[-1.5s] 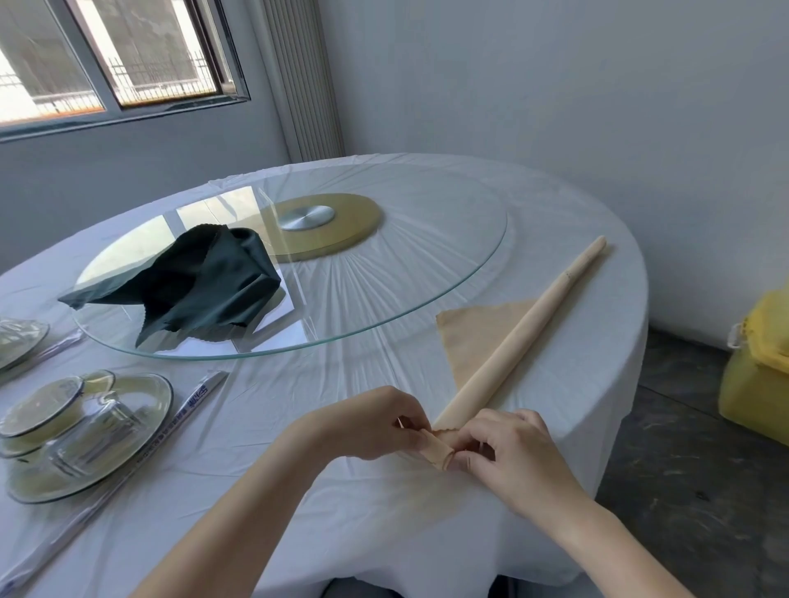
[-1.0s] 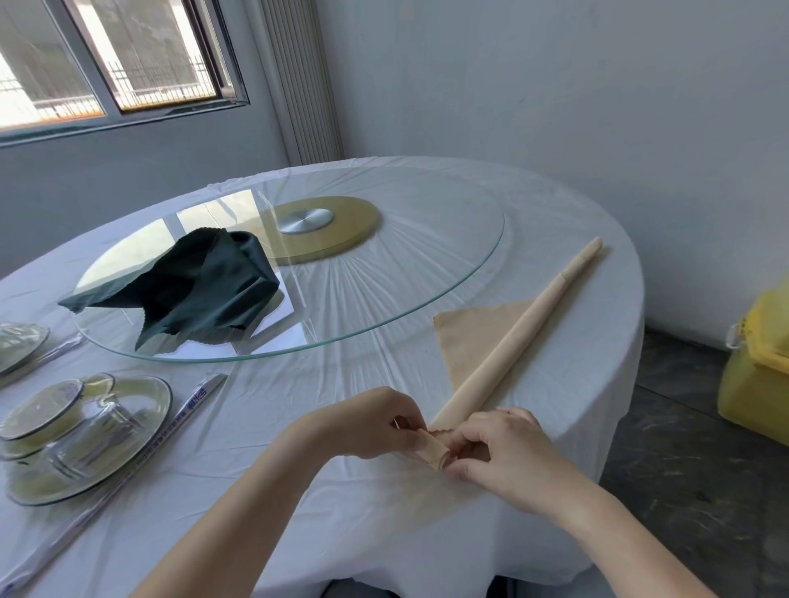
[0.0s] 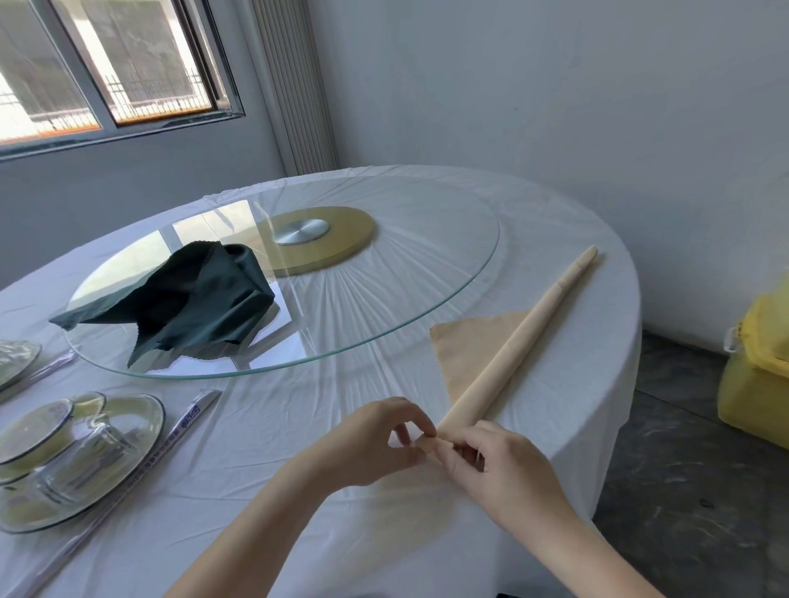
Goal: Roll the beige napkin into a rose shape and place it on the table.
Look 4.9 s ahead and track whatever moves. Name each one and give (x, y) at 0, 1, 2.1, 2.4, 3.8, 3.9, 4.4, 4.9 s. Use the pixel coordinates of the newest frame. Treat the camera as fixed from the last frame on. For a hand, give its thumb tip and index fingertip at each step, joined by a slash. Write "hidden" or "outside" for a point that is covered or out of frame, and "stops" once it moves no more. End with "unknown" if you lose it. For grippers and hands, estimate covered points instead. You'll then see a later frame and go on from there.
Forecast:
beige cloth napkin: (492, 374) (500, 370) (512, 363) (513, 368) (523, 362) (520, 361) (531, 337) (534, 340)
left hand: (426, 453)/(436, 439) (459, 449)/(462, 430) (512, 461)/(509, 420) (508, 451)/(514, 425) (515, 437)/(515, 399) (514, 432)/(513, 401) (522, 383)/(517, 375) (526, 382)/(533, 366)
right hand: (428, 449)/(436, 443) (463, 452)/(465, 439) (515, 446)/(508, 428) (524, 462)/(529, 440) (529, 412)/(521, 401) (518, 433)/(522, 401) (536, 387)/(525, 374) (525, 371)/(533, 372)

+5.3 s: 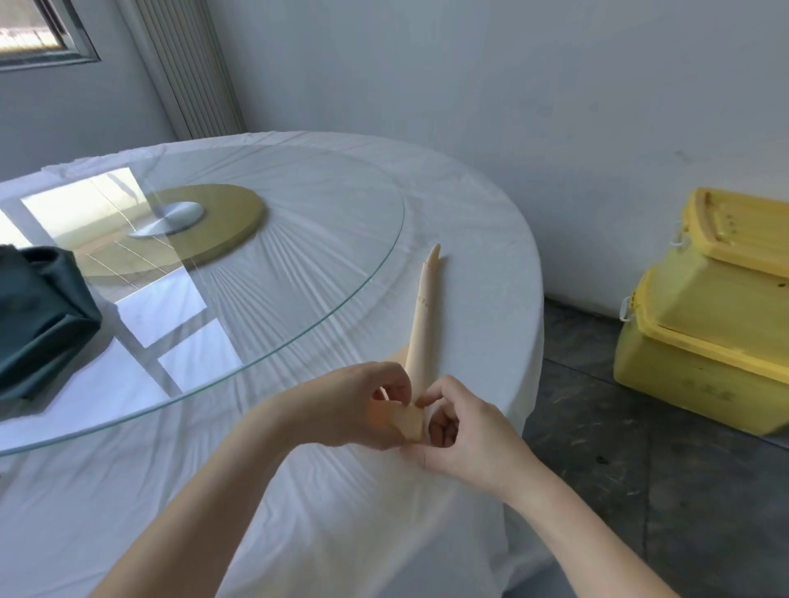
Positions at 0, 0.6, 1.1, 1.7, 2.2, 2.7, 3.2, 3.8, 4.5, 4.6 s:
beige cloth napkin: (418, 370) (410, 386) (407, 395) (409, 406) (393, 444) (408, 400) (400, 443) (401, 428) (402, 396) (404, 393)
left hand: (401, 436)/(412, 407) (397, 442)/(404, 407) (396, 415)/(403, 378) (402, 442)/(414, 411) (409, 433)/(407, 421) (399, 438)/(417, 386) (398, 472)/(408, 434) (398, 472)/(425, 412) (403, 419)/(414, 366) (407, 439)/(412, 363)
right hand: (395, 450)/(416, 415) (408, 416)/(407, 418) (409, 409)/(406, 396) (394, 452)/(403, 407) (393, 482)/(402, 433) (409, 397)/(408, 373) (400, 482)/(406, 435) (410, 419)/(405, 387) (414, 386)/(414, 376) (417, 373)/(417, 368)

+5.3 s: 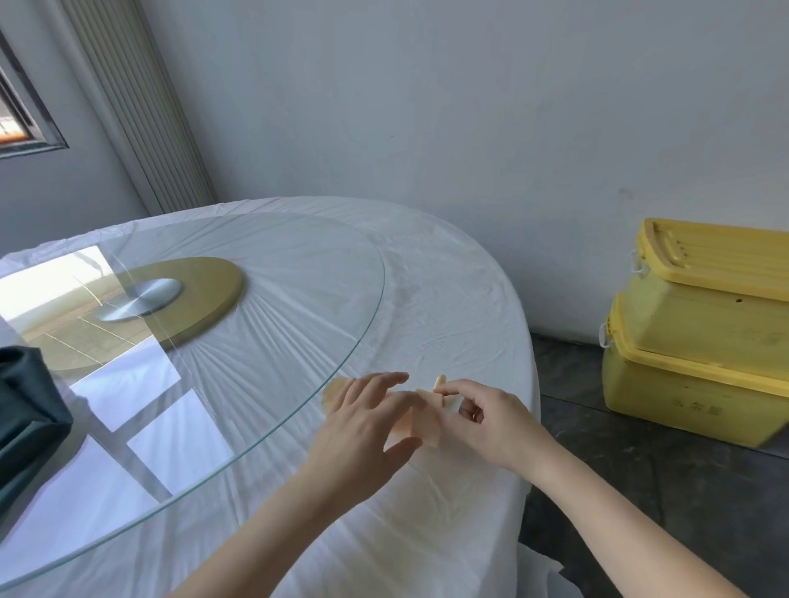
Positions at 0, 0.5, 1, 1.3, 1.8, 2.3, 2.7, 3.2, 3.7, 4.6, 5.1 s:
beige cloth napkin: (423, 417) (424, 387) (430, 378) (387, 409) (270, 586) (257, 574) (265, 555) (247, 558) (243, 560) (246, 557) (252, 554)
left hand: (422, 438)/(421, 403) (433, 416)/(429, 348) (437, 395)/(431, 352) (416, 425)/(390, 403) (330, 492)/(293, 510) (300, 515)/(284, 470) (278, 521)/(288, 485) (256, 511)/(279, 476) (261, 504)/(277, 469) (269, 498)/(262, 467) (251, 498)/(262, 474)
right hand: (432, 408)/(430, 387) (436, 403)/(427, 362) (437, 395)/(430, 348) (401, 419)/(388, 394) (324, 527)/(308, 493) (295, 522)/(284, 490) (286, 525)/(260, 487) (261, 478)/(256, 482) (256, 481)/(251, 482) (260, 507)/(254, 491) (262, 477)/(277, 475)

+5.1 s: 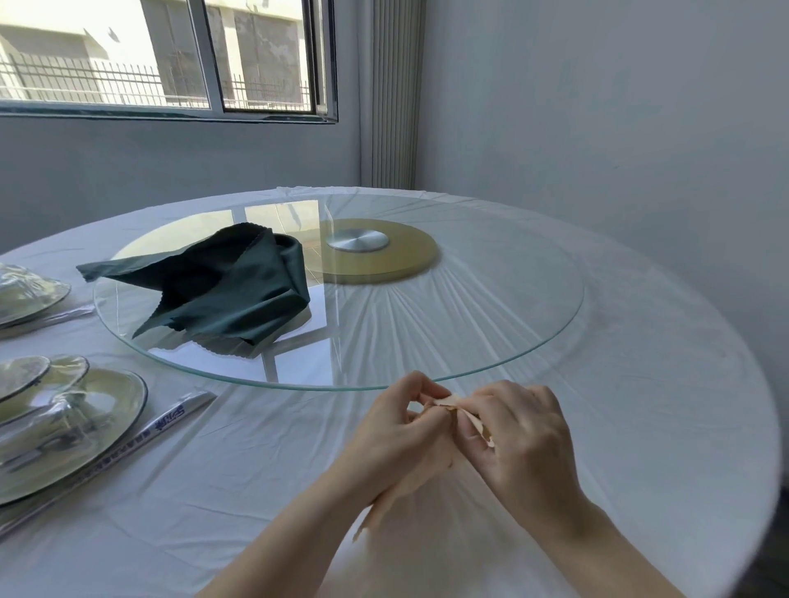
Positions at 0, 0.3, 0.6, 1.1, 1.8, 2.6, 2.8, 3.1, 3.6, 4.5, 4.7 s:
beige cloth napkin: (429, 461) (426, 461) (424, 459) (422, 462) (427, 460) (414, 471) (419, 465) (424, 463) (416, 466) stops
left hand: (445, 414)/(453, 401) (446, 405)/(445, 410) (445, 405)/(445, 409) (446, 411)/(444, 415) (444, 402)/(446, 412) (434, 404)/(443, 401) (433, 403)/(438, 400) (436, 409)/(439, 401) (424, 407)/(432, 398) (446, 408)/(449, 406) (426, 386)/(446, 406)
right hand: (462, 401)/(467, 408) (457, 406)/(448, 401) (458, 422)/(440, 410) (446, 432)/(438, 416) (445, 413)/(452, 426) (444, 401)/(461, 416) (445, 404)/(446, 412) (440, 400)/(439, 398) (437, 409)/(450, 406) (480, 421)/(459, 397) (464, 446)/(448, 396)

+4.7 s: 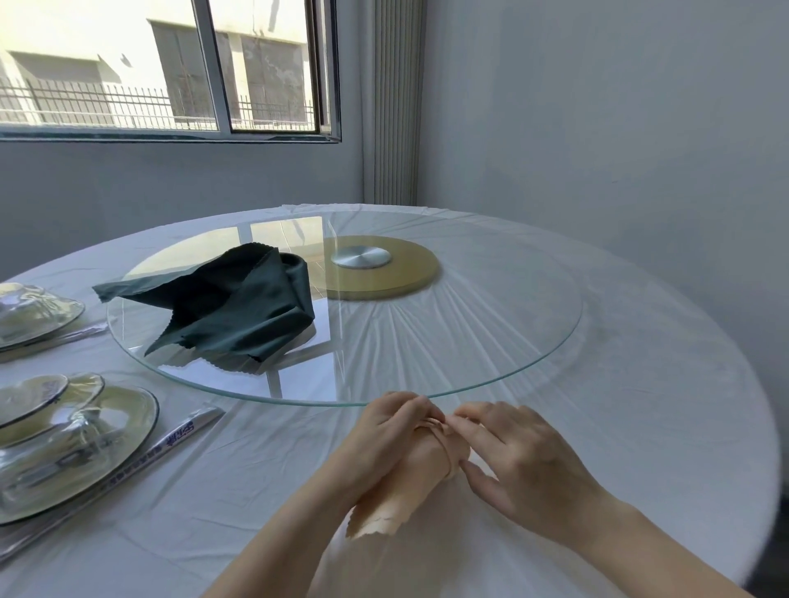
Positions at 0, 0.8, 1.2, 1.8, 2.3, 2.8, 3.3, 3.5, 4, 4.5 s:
beige cloth napkin: (413, 478) (449, 419) (450, 420) (451, 441) (448, 430) (455, 440) (460, 441) (460, 444) (457, 441) (459, 450)
left hand: (427, 401)/(447, 421) (392, 367)/(455, 407) (396, 359)/(409, 351) (466, 390)/(432, 357) (419, 390)/(435, 375) (438, 406)/(470, 384) (410, 417)/(460, 388) (420, 428)/(459, 428) (448, 424)/(451, 381) (442, 420)/(447, 388)
right hand: (465, 459)/(449, 411) (445, 465)/(456, 448) (459, 443)/(491, 424) (436, 390)/(440, 381) (484, 381)/(480, 370) (457, 376)/(439, 366) (507, 406)/(491, 382) (492, 410)/(477, 411) (479, 416)/(456, 388) (468, 408)/(454, 387)

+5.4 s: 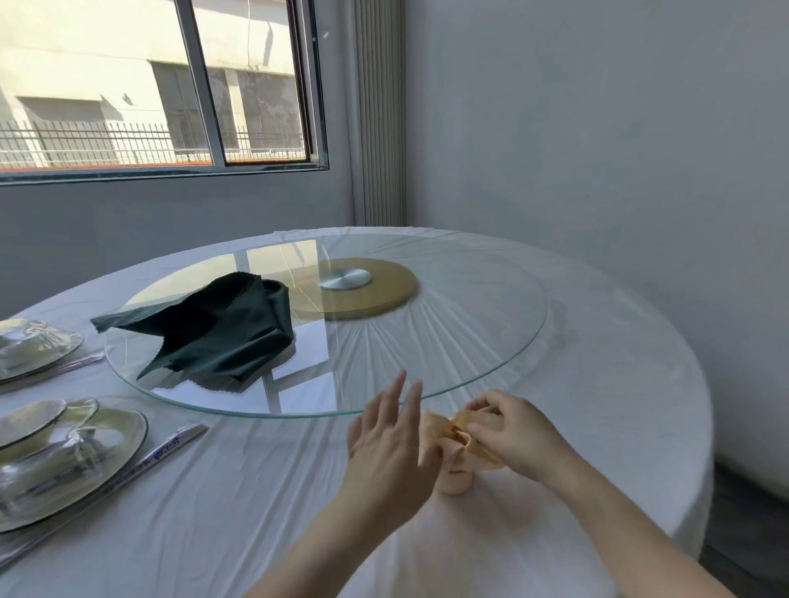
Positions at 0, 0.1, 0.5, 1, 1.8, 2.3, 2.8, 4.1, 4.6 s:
left hand: (446, 437)/(423, 379) (438, 435)/(449, 394) (459, 424)/(421, 395) (452, 435)/(465, 404) (424, 470)/(400, 438) (468, 430)/(438, 389) (485, 498)/(442, 399) (476, 473)/(454, 408) (471, 470)/(443, 388)
right hand: (463, 424)/(464, 412) (452, 412)/(451, 413) (452, 410)/(463, 424) (461, 412)/(469, 425) (461, 416)/(468, 430) (457, 417)/(460, 427) (451, 411)/(462, 432) (473, 421)/(472, 423) (446, 419)/(464, 437)

